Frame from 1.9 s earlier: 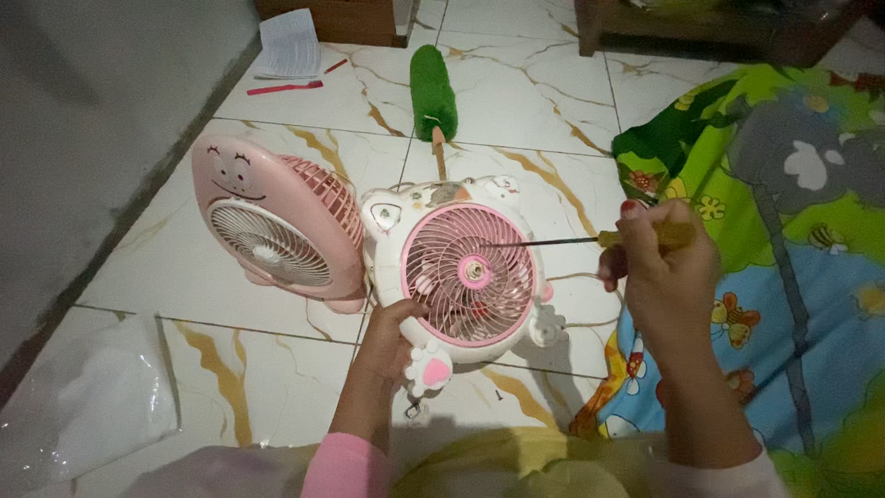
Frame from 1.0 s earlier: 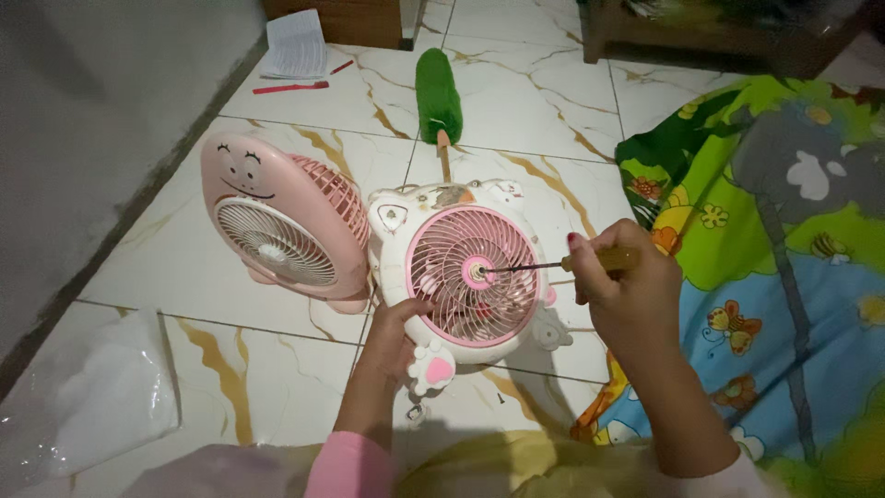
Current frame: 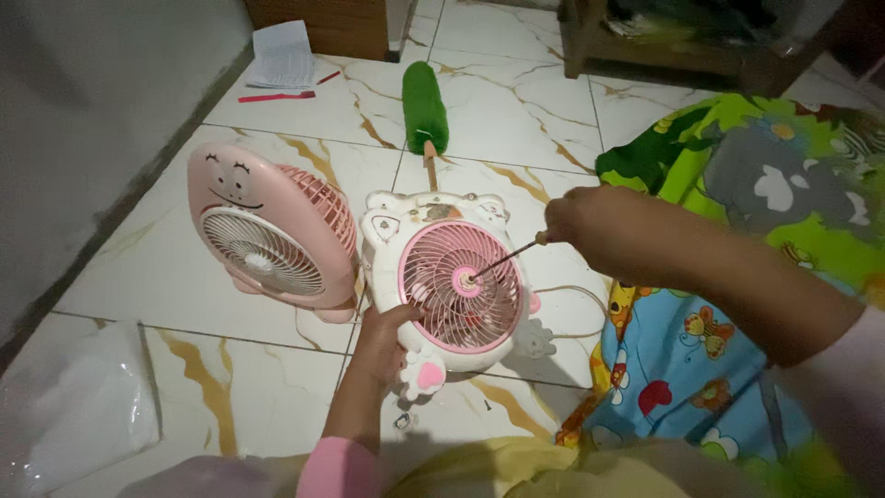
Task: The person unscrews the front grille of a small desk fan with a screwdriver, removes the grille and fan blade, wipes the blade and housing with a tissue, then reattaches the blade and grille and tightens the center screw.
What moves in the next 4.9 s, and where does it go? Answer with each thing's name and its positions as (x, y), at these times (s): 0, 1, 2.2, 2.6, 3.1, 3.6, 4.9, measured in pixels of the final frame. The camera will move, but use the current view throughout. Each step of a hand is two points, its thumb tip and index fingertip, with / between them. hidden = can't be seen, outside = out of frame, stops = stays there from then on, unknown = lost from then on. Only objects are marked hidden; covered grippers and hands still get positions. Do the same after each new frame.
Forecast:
yellow-handled screwdriver: (532, 243) (510, 235) (511, 232) (546, 238) (482, 269) (481, 269) (488, 252)
right hand: (561, 243)/(556, 236) (528, 234)/(509, 225) (517, 212)/(513, 216) (548, 204)/(538, 191) (460, 281)/(477, 280) (466, 278)/(471, 270) (467, 270)/(473, 272)

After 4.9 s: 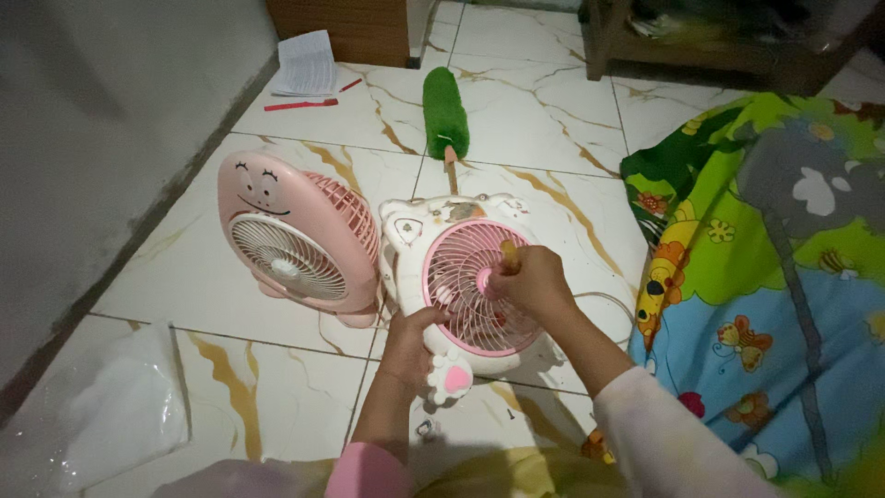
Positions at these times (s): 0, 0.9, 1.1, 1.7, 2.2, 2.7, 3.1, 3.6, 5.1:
yellow-handled screwdriver: (510, 257) (589, 240) (579, 244) (565, 248) (557, 250) (554, 245) (556, 243) (546, 238) (509, 260)
right hand: (489, 276)/(495, 278) (625, 201)/(632, 200) (612, 212)/(622, 210) (590, 222)/(604, 217) (578, 227)/(593, 221) (577, 220)/(585, 234) (572, 228)/(577, 210) (556, 216)/(554, 195) (507, 271)/(501, 262)

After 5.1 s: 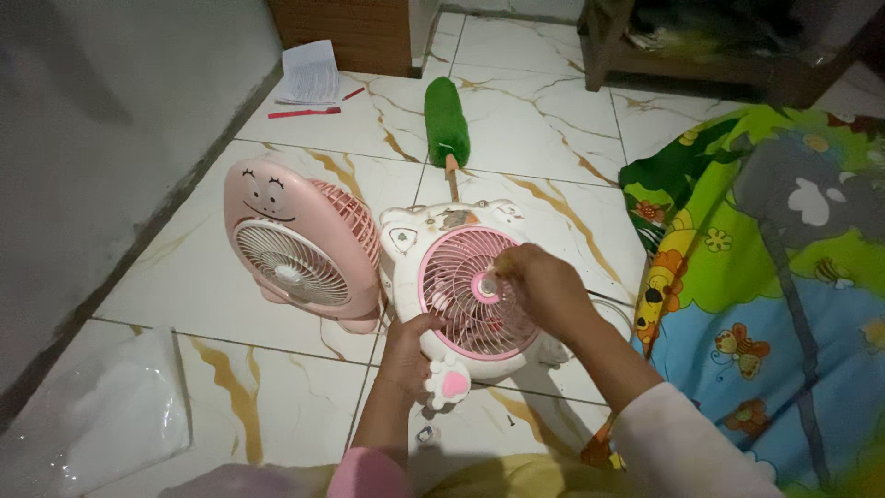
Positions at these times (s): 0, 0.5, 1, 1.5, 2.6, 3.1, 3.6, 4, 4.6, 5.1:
yellow-handled screwdriver: (509, 267) (575, 271) (561, 315) hidden (580, 296) (582, 383) (622, 311) (626, 262) (585, 273) (583, 273)
round pink fan grille: (481, 290) (485, 288) (483, 288) (485, 286) (501, 275) (584, 309) (576, 304) stops
white cat-shaped fan front frame: (478, 293) (480, 292) (477, 293) (479, 291) (460, 282) (463, 271) (475, 276) (474, 284) stops
left hand: (440, 320)/(441, 304) (439, 318)/(441, 302) (437, 319)/(435, 300) (419, 292)/(436, 289) (400, 295)/(433, 289) (398, 291)/(418, 285) (415, 295)/(425, 293) (433, 328)/(437, 294) (428, 327)/(451, 299) (429, 328)/(440, 299)
right hand: (507, 278)/(501, 269) (558, 281)/(566, 276) (557, 326)/(566, 324) (542, 294)/(546, 302) (563, 270)/(555, 278) (609, 317)/(605, 325) (661, 256)/(647, 264) (675, 244)/(660, 259) (618, 250)/(618, 264) (612, 250)/(613, 268)

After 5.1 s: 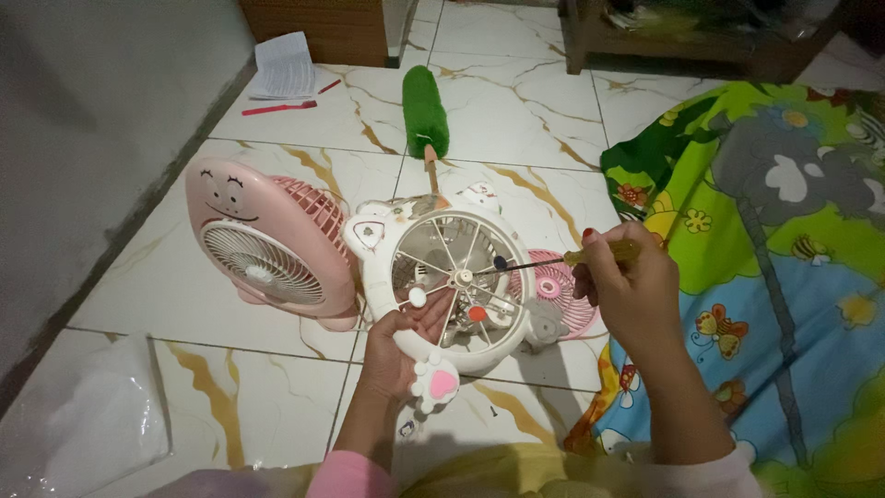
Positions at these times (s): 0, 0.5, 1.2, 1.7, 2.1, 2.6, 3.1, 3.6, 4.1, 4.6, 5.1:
yellow-handled screwdriver: (560, 260) (553, 261) (544, 251) (534, 258) (543, 253) (538, 261) (539, 256) (554, 276) (533, 283) (556, 267) (565, 265)
white cat-shaped fan front frame: (459, 278) (463, 284) (463, 289) (467, 296) (455, 285) (457, 289) (463, 292) (457, 285) (466, 295) (473, 300) (474, 299)
left hand: (411, 322)/(421, 292) (416, 325)/(418, 292) (417, 328)/(415, 300) (419, 331)/(435, 306) (404, 326)/(427, 296) (399, 333)/(425, 291) (410, 331)/(437, 299) (401, 330)/(410, 293) (411, 337)/(423, 303) stops
right hand: (588, 235)/(590, 253) (567, 246)/(571, 262) (576, 255)/(583, 252) (569, 260)/(548, 245) (548, 250)/(560, 251) (592, 266)/(549, 241) (562, 261)/(569, 244) (564, 284)/(576, 292) (574, 289)/(573, 273) (561, 267)/(593, 268) (593, 275)/(587, 281)

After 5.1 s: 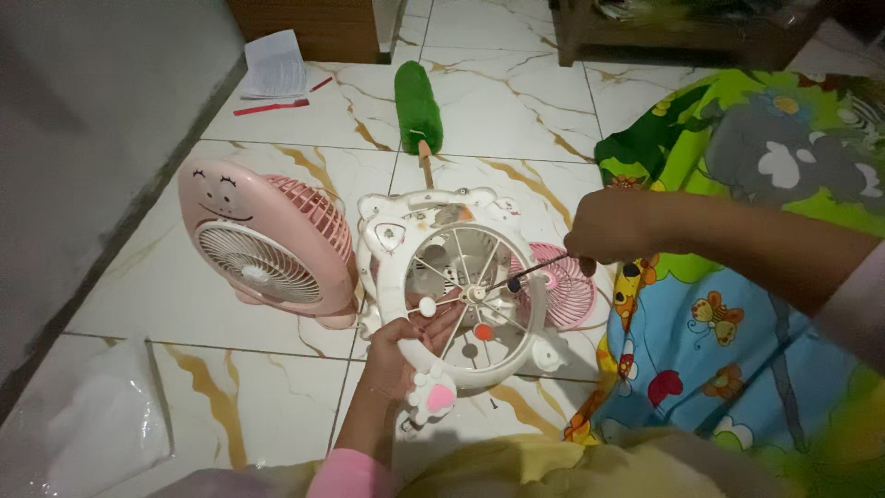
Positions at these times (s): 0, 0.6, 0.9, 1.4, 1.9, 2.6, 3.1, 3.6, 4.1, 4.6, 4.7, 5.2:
yellow-handled screwdriver: (561, 257) (535, 283) (547, 265) (552, 260) (549, 256) (551, 257) (511, 281) (577, 232) (540, 284) (539, 285) (539, 284) (541, 273)
right hand: (589, 266)/(584, 272) (590, 293)/(586, 285) (560, 274)/(552, 239) (548, 245)/(577, 239) (562, 252)/(572, 252) (555, 272)/(550, 239) (554, 285)/(557, 276) (585, 255)/(584, 228) (546, 297)/(542, 281) (544, 299)/(543, 282) (545, 297)/(544, 281) (550, 274)/(578, 288)

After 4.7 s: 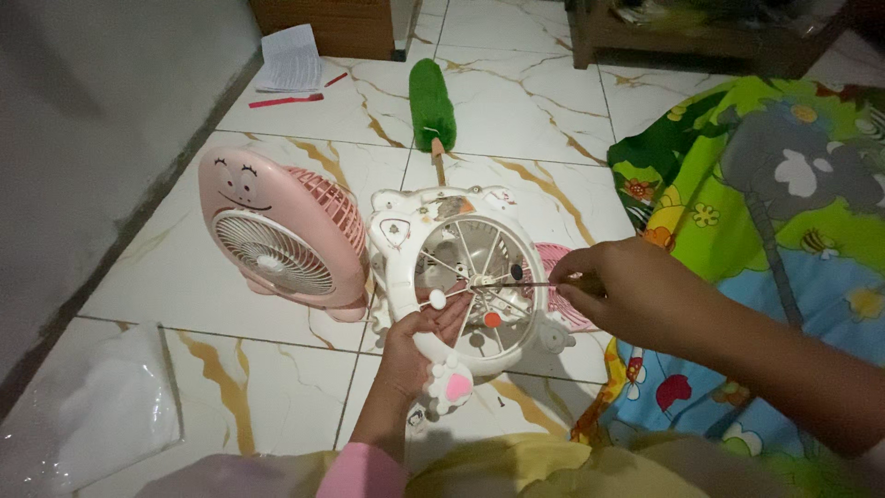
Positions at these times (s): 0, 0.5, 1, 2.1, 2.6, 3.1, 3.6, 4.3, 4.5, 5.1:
yellow-handled screwdriver: (550, 284) (552, 273) (544, 275) (535, 281) (545, 270) (555, 277) (559, 266) stops
right hand: (557, 297)/(556, 281) (562, 275)/(588, 290) (585, 286)/(575, 271) (571, 286)/(560, 277) (545, 275)/(560, 262) (565, 295)/(561, 261) (580, 283)/(581, 268) (567, 275)/(576, 260) (551, 273)/(557, 260) (574, 275)/(569, 270)

